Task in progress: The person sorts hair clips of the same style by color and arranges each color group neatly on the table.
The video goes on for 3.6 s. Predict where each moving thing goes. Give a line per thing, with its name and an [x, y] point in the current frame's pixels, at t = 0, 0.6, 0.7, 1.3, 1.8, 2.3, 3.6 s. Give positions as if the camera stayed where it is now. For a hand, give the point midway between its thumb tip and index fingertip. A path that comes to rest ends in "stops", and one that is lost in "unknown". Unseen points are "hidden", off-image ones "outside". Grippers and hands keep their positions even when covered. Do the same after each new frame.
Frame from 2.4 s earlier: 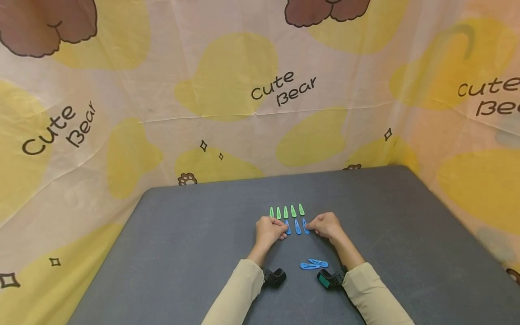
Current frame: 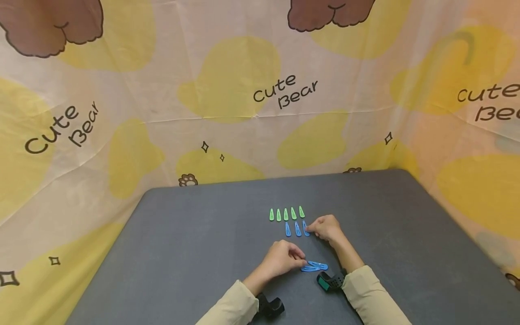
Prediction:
blue snap hair clip: [310, 269] [311, 269] [311, 269] [311, 268] [311, 268] [310, 267] [299, 255]

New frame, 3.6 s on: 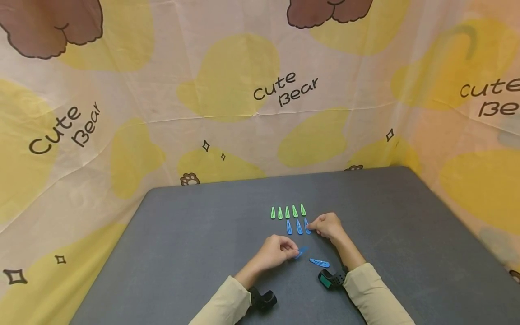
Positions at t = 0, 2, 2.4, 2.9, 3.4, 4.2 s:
blue snap hair clip: [301, 253] [285, 232] [284, 232] [282, 231] stops
left hand: [295, 254] [282, 234] [280, 232] [278, 231] stops

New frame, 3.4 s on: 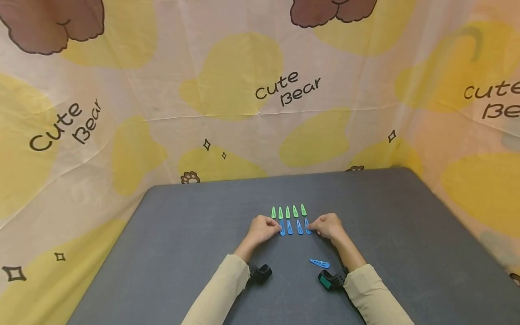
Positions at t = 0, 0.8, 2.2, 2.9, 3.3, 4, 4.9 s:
left hand: [277, 230] [276, 230] [276, 232] [276, 232] [276, 232] [280, 234] [287, 244]

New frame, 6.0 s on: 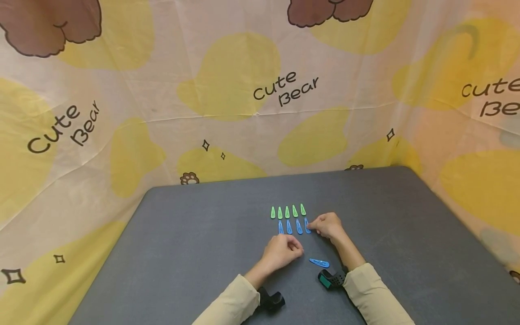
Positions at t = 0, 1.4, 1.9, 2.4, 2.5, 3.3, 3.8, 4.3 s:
left hand: [299, 252] [312, 260] [313, 262] [312, 263] [312, 264] [309, 259] [307, 259] [306, 254]

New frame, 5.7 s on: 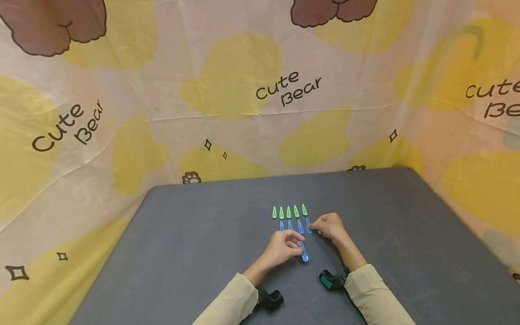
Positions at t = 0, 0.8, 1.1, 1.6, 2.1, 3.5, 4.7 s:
blue snap hair clip: [305, 255] [298, 249] [293, 245] [288, 243] [281, 237] [274, 230] hidden
left hand: [301, 247] [297, 242] [292, 239] [287, 235] [279, 229] [272, 226] unknown

